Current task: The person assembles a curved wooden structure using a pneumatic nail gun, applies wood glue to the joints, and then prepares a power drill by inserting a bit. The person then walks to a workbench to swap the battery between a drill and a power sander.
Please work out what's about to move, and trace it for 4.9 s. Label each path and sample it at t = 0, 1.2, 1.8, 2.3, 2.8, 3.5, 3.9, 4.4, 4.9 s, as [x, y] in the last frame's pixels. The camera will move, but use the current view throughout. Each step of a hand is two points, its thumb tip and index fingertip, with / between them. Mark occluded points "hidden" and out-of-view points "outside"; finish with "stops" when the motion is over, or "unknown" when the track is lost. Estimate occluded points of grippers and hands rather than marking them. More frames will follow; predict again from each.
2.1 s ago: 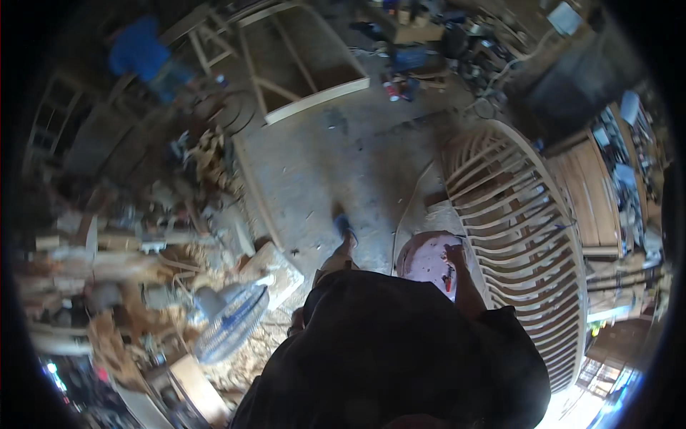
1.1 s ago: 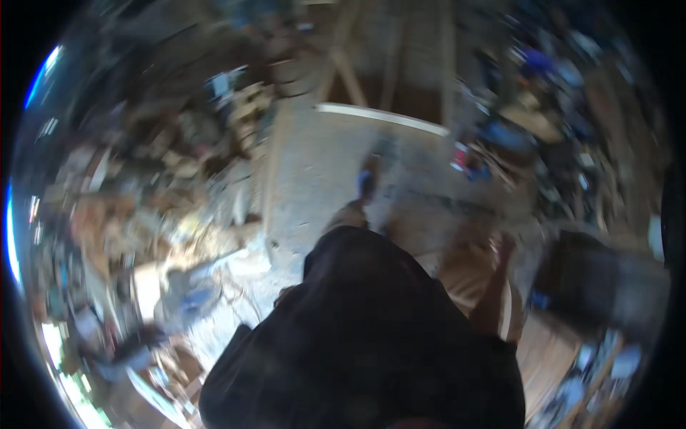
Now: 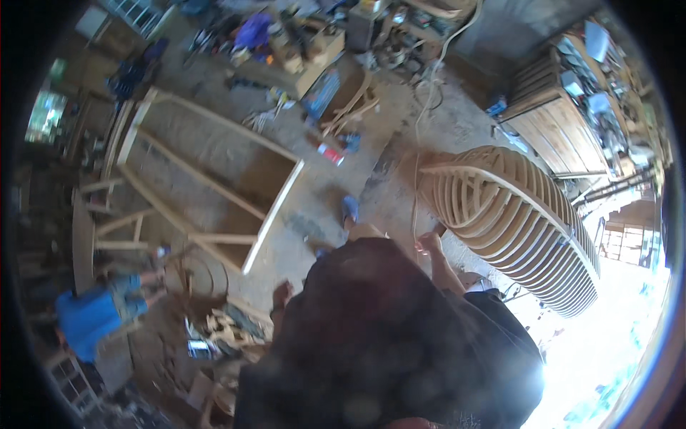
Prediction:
blue-framed safety glasses: [564, 241] [564, 241] [564, 241] [564, 241] [564, 241] [564, 241] [562, 248] [582, 248] [593, 166]
left hand: [290, 281]/[288, 275] [269, 118]/[265, 123] [359, 97]/[356, 101] [434, 67]/[432, 71] [515, 78]/[511, 76] [507, 71]/[504, 67] [524, 57]/[520, 57] [535, 82]/[530, 81] [587, 147]/[579, 156]
right hand: [418, 240]/[420, 244] [409, 226]/[403, 233] [439, 206]/[435, 211] [504, 181]/[498, 186] [494, 174]/[489, 177] [560, 235]/[558, 242] [559, 247]/[559, 255] [578, 249]/[580, 257] [593, 178]/[592, 183]

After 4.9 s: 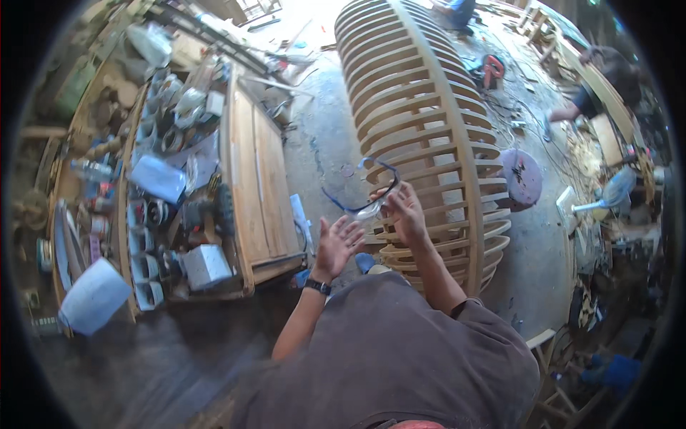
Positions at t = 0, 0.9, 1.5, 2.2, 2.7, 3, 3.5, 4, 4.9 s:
blue-framed safety glasses: [367, 202] [308, 260] [312, 259] [357, 237] [401, 234] [398, 232] [383, 231] [265, 230] hidden
shallow wooden drawer: [248, 177] [248, 177] [248, 177] [248, 177] [248, 177] [248, 177] [255, 175] [261, 178] [265, 164]
left hand: [322, 220]/[348, 220] [289, 255]/[304, 248] [306, 263]/[303, 250] [285, 242]/[264, 240] [279, 242]/[250, 238] [277, 238]/[258, 237] [295, 238]/[280, 237] [317, 249]/[302, 243] [332, 241]/[301, 234]
right hand: [394, 194]/[394, 182] [329, 258]/[323, 231] [318, 261]/[319, 230] [364, 235]/[366, 221] [406, 228]/[415, 219] [400, 227]/[409, 218] [386, 225]/[394, 214] [270, 220]/[275, 211] [243, 215]/[240, 207]

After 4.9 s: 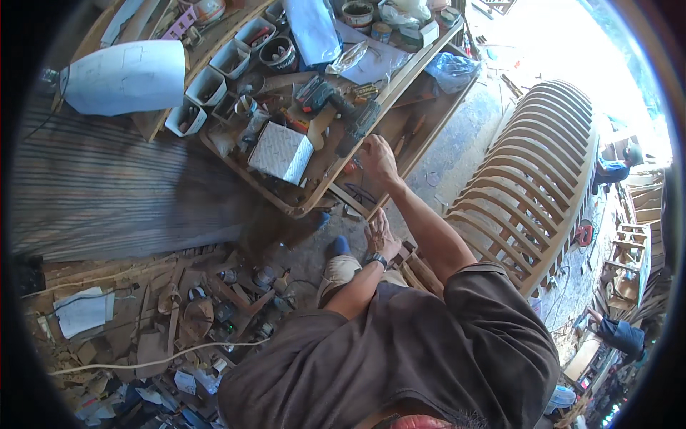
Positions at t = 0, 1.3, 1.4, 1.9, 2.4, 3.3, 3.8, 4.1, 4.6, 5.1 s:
teal cordless drill: [358, 125] [425, 94] [453, 115] [500, 168] [513, 167] [528, 156] [547, 127] [556, 105] [560, 81] [571, 74]
black drill battery with red latch: [313, 94] [413, 58] [450, 71] [522, 151] [534, 161] [537, 143] [548, 112] [554, 91] [559, 74] [572, 69]
shallow wooden drawer: [409, 127] [393, 115] stops
deep wooden drawer: hidden [424, 152] [408, 164] [391, 146] [384, 137] [373, 124] stops
left hand: [396, 240]/[381, 210] [378, 187]/[363, 189] [374, 188]/[359, 191] [366, 176]/[357, 183] [355, 164]/[352, 172] [385, 123]/[380, 134] [452, 73]/[447, 79] [466, 58]/[464, 62] [463, 40]/[462, 42] [501, 15]/[500, 17]
right hand: [362, 152]/[365, 141] [419, 84]/[420, 81] [446, 95]/[445, 94] [508, 160]/[505, 162] [519, 162]/[516, 162] [532, 152]/[527, 153] [547, 125]/[539, 120] [556, 105]/[549, 97] [558, 82]/[554, 75] [571, 77]/[568, 70]

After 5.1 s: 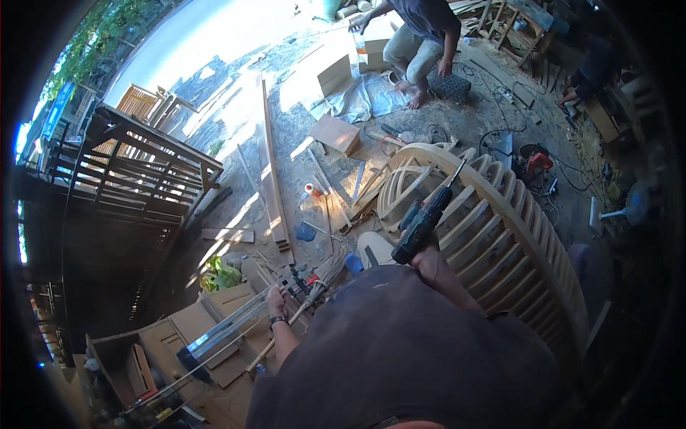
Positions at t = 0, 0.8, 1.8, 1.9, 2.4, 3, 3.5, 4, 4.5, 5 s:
teal cordless drill: [422, 225] [375, 101] [413, 67] [420, 62] [412, 87] [349, 148] [352, 210] [346, 200] [346, 169] [362, 147]
black drill battery with red latch: [412, 217] [389, 112] [420, 94] [423, 88] [383, 102] [331, 125] [348, 185] [357, 183] [350, 153] [353, 152]
left hand: [275, 284]/[280, 285] [311, 67]/[317, 69] [429, 59]/[425, 68] [437, 53]/[432, 63] [434, 85]/[426, 92] [392, 133]/[393, 130] [386, 136]/[387, 134] [384, 126]/[387, 127] [392, 145]/[397, 148] [395, 157]/[403, 155]
right hand: [423, 220]/[412, 225] [381, 106]/[373, 103] [415, 82]/[407, 76] [411, 79]/[404, 81] [398, 81]/[419, 96] [349, 136]/[351, 147] [358, 200]/[355, 203] [357, 194]/[354, 201] [352, 163]/[351, 163] [361, 144]/[363, 152]

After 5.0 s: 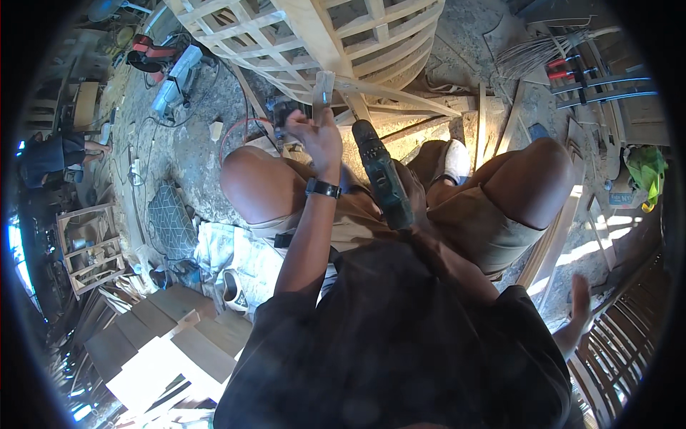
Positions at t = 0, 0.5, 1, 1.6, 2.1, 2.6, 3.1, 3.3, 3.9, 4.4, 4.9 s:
teal cordless drill: [382, 177] [369, 177] [364, 182] [366, 185] [365, 188] [366, 188] [365, 187] [388, 188] [504, 124] [492, 127] [510, 126]
black drill battery with red latch: [415, 176] [402, 184] [396, 177] [390, 176] [389, 175] [388, 175] [394, 170] [396, 168] [405, 159] [402, 161] [419, 186]
left hand: [325, 111]/[305, 108] [350, 108]/[365, 109] [375, 135]/[372, 138] [380, 143]/[372, 136] [379, 144]/[372, 138] [380, 141]/[371, 135] [361, 121]/[370, 132] [332, 130]/[364, 137] [348, 122]/[390, 115] [372, 125]/[401, 128] [395, 155]/[427, 163]
right hand: [378, 187]/[389, 162] [368, 191]/[379, 164] [367, 187]/[372, 168] [374, 181]/[367, 180] [376, 181]/[366, 183] [381, 176]/[366, 177] [359, 203]/[367, 180] [379, 201]/[386, 182] [485, 130]/[479, 117] [473, 123]/[470, 122] [509, 160]/[485, 126]

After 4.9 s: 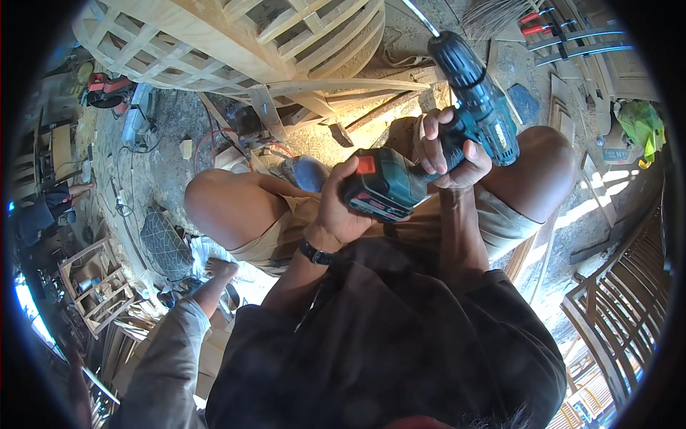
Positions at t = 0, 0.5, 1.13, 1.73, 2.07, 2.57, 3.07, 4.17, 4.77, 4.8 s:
teal cordless drill: [475, 105] [470, 105] [453, 109] [462, 96] [465, 93] [460, 120] [451, 124] [382, 216] [585, 102] [592, 90]
black drill battery with red latch: [377, 189] [375, 192] [371, 194] [381, 195] [407, 188] [378, 132] [375, 214] [365, 237] [328, 217] [321, 209]
left hand: [349, 157]/[387, 158] [355, 166]/[384, 164] [346, 171]/[377, 166] [338, 179]/[372, 172] [390, 202]/[392, 184] [344, 123]/[370, 125] [344, 172]/[394, 181] [301, 198]/[342, 180] [264, 201]/[312, 167] [258, 201]/[307, 164]
right hand: [477, 147]/[443, 110] [472, 151]/[438, 116] [449, 151]/[419, 118] [468, 123]/[438, 105] [477, 117]/[456, 108] [456, 106]/[439, 109] [444, 158]/[412, 135] [365, 277]/[354, 256] [524, 126]/[509, 62] [534, 98]/[516, 39]

